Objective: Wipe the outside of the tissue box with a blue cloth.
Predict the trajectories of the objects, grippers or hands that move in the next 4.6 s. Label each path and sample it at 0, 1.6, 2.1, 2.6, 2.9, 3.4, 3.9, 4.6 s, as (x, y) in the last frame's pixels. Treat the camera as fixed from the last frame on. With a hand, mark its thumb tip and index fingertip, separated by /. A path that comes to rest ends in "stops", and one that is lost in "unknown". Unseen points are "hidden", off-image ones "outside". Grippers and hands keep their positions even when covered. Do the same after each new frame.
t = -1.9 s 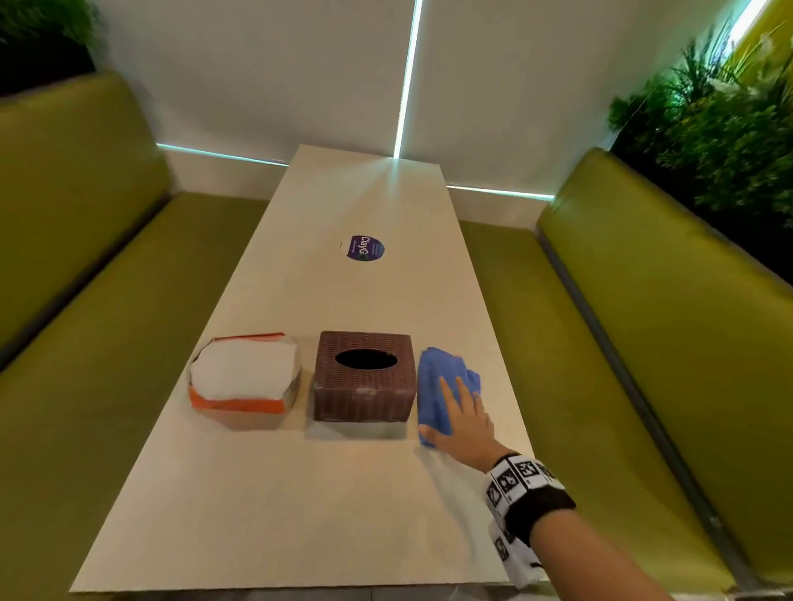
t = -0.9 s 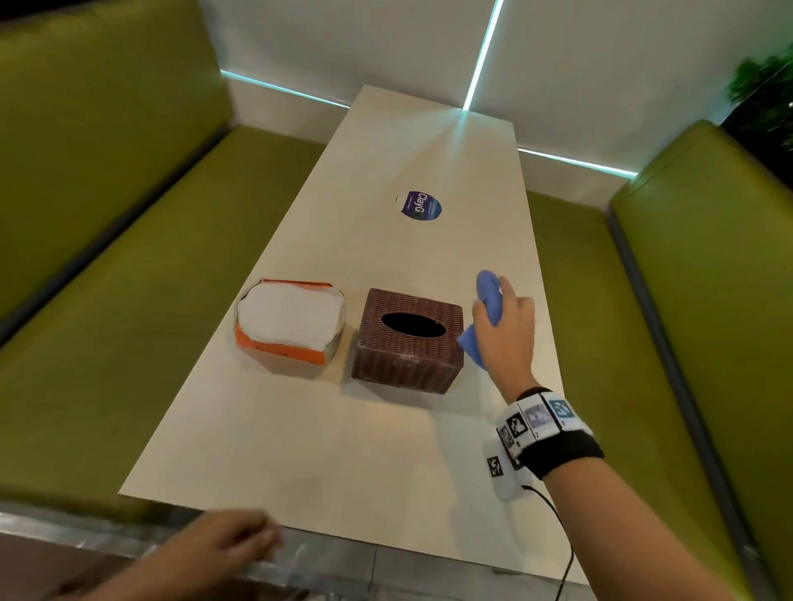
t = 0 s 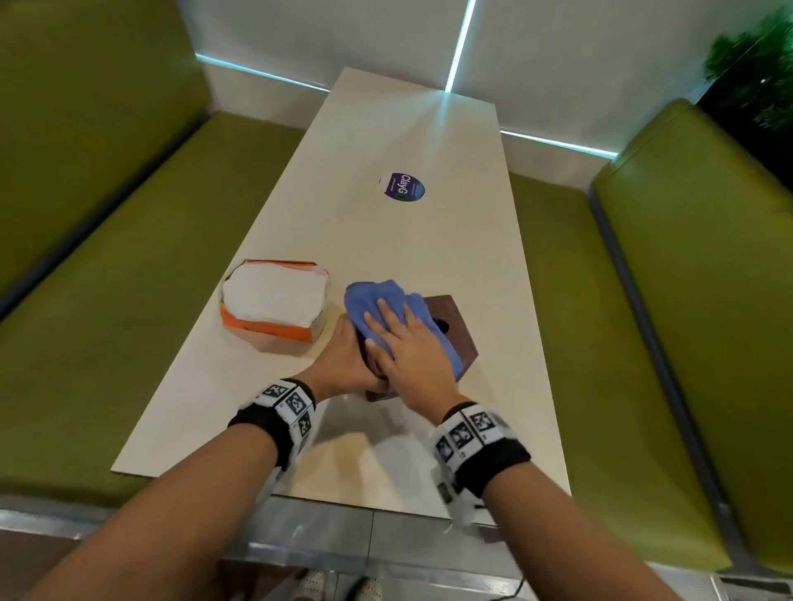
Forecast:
blue cloth: (390, 315) (372, 312) (406, 312) (429, 301) (440, 289) (440, 287) (440, 294) (397, 300)
brown woven tissue box: (428, 343) (425, 338) (419, 341) (411, 336) (403, 335) (405, 334) (401, 333) (426, 329)
left hand: (398, 377)/(383, 332) (386, 371)/(366, 319) (398, 381)/(358, 304) (395, 380)/(361, 305) (396, 377)/(358, 304) (394, 377)/(358, 302) (395, 377)/(363, 302) (392, 347)/(354, 306)
right hand: (374, 339)/(368, 309) (353, 332)/(352, 309) (394, 335)/(398, 312) (410, 330)/(424, 299) (425, 337)/(430, 289) (423, 326)/(431, 282) (424, 330)/(438, 285) (363, 341)/(378, 307)

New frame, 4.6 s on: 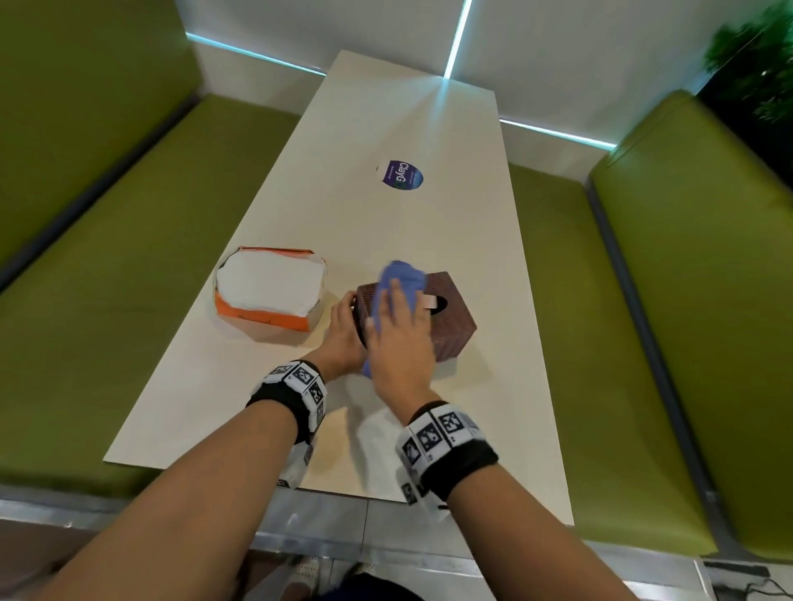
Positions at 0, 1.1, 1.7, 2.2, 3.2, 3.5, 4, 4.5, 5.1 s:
blue cloth: (396, 290) (476, 346) (477, 273) (395, 277) (382, 275) (418, 269) (379, 273) (456, 303) (455, 391)
brown woven tissue box: (424, 320) (417, 318) (409, 322) (400, 326) (396, 321) (401, 321) (420, 315) (399, 319) (424, 304)
dark brown tissue box base panel: hidden hidden (411, 350) (400, 353) (392, 351) (378, 351) (435, 341) (406, 347) (430, 321)
left hand: (391, 338)/(352, 296) (391, 320)/(358, 288) (380, 352)/(363, 293) (385, 364)/(357, 297) (377, 360)/(354, 289) (377, 359)/(359, 288) (375, 352)/(357, 288) (381, 363)/(367, 296) (401, 353)/(394, 309)
right hand: (361, 331)/(377, 297) (480, 298)/(463, 303) (488, 238)/(472, 245) (397, 299)/(406, 257) (384, 301)/(388, 262) (380, 290)/(394, 260) (357, 303)/(364, 268) (466, 283)/(451, 286) (427, 347)/(406, 358)

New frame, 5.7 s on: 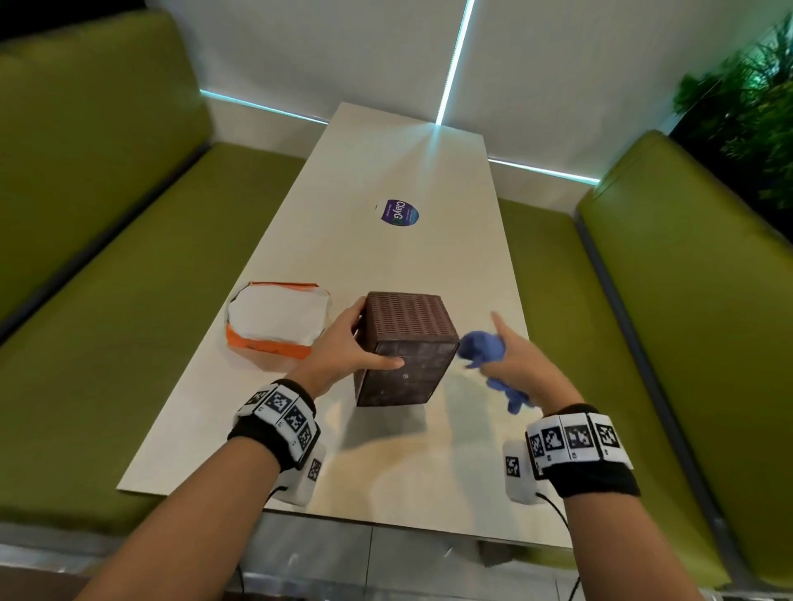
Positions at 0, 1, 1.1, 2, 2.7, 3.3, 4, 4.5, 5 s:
blue cloth: (486, 357) (403, 295) (428, 293) (478, 344) (483, 411) (388, 304) (445, 312) (449, 320) (458, 406)
brown woven tissue box: (405, 346) (394, 349) (403, 344) (400, 343) (425, 341) (431, 355) (404, 351) (405, 356) (411, 339)
dark brown tissue box base panel: (404, 373) (401, 380) (408, 372) (410, 366) (422, 358) (425, 379) (411, 379) (412, 384) (412, 346)
left hand: (404, 361)/(390, 304) (403, 369)/(380, 310) (406, 368)/(384, 304) (401, 365)/(376, 310) (386, 351)/(357, 299) (405, 373)/(389, 326) (398, 381)/(366, 314) (399, 395)/(368, 326) (386, 373)/(377, 342)
right hand: (479, 366)/(484, 313) (394, 312)/(395, 284) (422, 298)/(426, 280) (497, 328)/(484, 334) (454, 376)/(443, 356) (377, 315)/(374, 306) (442, 317)/(440, 307) (458, 315)/(449, 321) (466, 373)/(432, 357)

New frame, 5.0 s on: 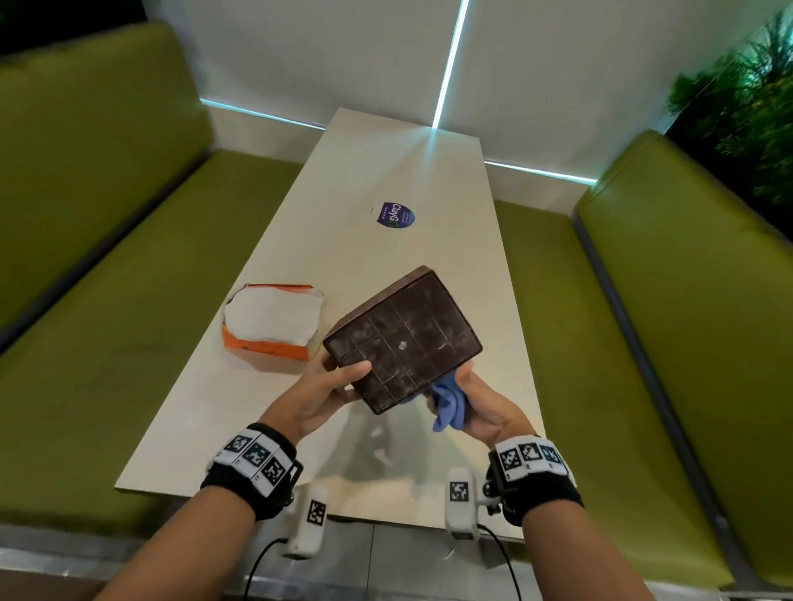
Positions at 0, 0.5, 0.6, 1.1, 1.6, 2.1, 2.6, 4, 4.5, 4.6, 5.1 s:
blue cloth: (447, 401) (461, 390) (463, 376) (367, 298) (396, 288) (411, 293) (434, 419) (379, 286) (451, 323) (429, 318) (449, 308)
brown woven tissue box: (401, 337) (394, 363) (392, 361) (400, 359) (390, 356) (390, 358) (396, 326) (387, 342) (389, 353) stops
dark brown tissue box base panel: (403, 343) (390, 386) (389, 379) (394, 389) (400, 378) (399, 382) (399, 331) (400, 372) (394, 375) (399, 379) (391, 367)
left hand: (376, 370)/(369, 341) (381, 379)/(382, 321) (380, 372)/(383, 325) (395, 370)/(380, 319) (397, 370)/(377, 318) (394, 378)/(372, 320) (382, 335)/(377, 317) (394, 368)/(359, 311) (372, 376)/(342, 315) (388, 380)/(352, 315) (367, 365)/(345, 316)
right hand: (454, 368)/(423, 354) (426, 386)/(419, 341) (429, 367)/(431, 328) (366, 306)/(365, 295) (401, 302)/(398, 298) (409, 298)/(406, 296) (428, 376)/(414, 364) (388, 285)/(385, 301) (451, 307)/(438, 307) (427, 316)/(412, 308) (459, 287)/(442, 300)

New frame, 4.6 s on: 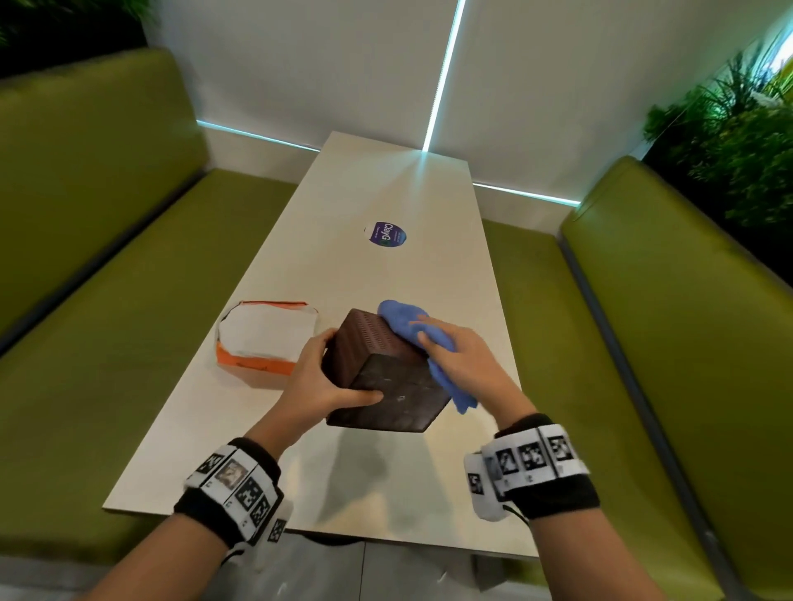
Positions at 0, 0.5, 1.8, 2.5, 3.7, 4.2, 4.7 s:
blue cloth: (421, 335) (441, 324) (467, 370) (455, 403) (433, 351) (348, 353) (390, 354)
brown woven tissue box: (384, 371) (381, 368) (391, 354) (391, 365) (384, 371) (399, 370) (394, 370)
dark brown tissue box base panel: (393, 394) (385, 383) (391, 354) (391, 355) (386, 360) (401, 361) (394, 359)
left hand: (381, 395)/(347, 331) (362, 380)/(340, 332) (361, 359)/(364, 354) (355, 344)/(366, 355) (373, 410)/(342, 335) (360, 396)/(370, 359) (373, 406)/(354, 343)
right hand: (419, 332)/(405, 324) (450, 305)/(434, 317) (467, 316)/(445, 317) (458, 348)/(446, 339) (429, 365)/(424, 340) (340, 376)/(330, 352) (371, 387)/(377, 355)

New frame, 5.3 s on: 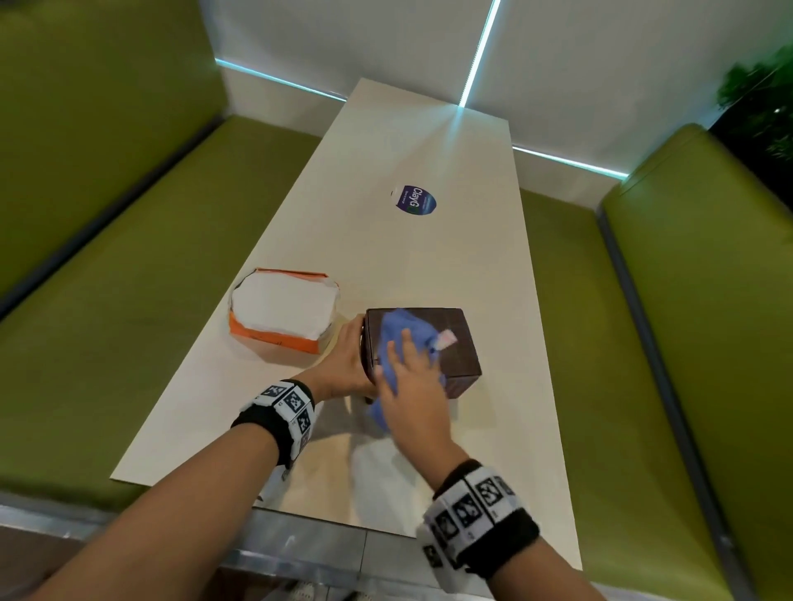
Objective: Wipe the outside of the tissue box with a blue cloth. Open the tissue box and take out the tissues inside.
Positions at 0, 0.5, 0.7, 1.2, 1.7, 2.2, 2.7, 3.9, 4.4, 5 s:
blue cloth: (404, 342) (416, 342) (404, 319) (406, 310) (463, 338) (506, 371) (509, 411) stops
brown woven tissue box: (421, 352) (420, 349) (421, 347) (415, 344) (409, 345) (416, 348) (415, 350) (404, 370) (421, 346) (421, 346)
dark brown tissue box base panel: (424, 342) (421, 337) (426, 335) (418, 332) (412, 331) (418, 334) (417, 335) (434, 320) (411, 449) (373, 468)
left hand: (398, 377)/(370, 322) (394, 383)/(366, 314) (396, 379)/(370, 318) (391, 383)/(361, 314) (390, 390)/(365, 317) (382, 387)/(370, 312) (379, 388)/(374, 310) (372, 379)/(372, 327) (329, 386)/(334, 359) (286, 289)/(311, 276)
right hand: (377, 368)/(389, 332) (385, 368)/(401, 338) (385, 340)/(386, 316) (384, 340)/(388, 311) (468, 310)/(469, 315) (481, 396)/(491, 362) (431, 387)/(440, 288) (468, 322)/(465, 318) (428, 410)/(418, 399) (317, 362)/(307, 337)

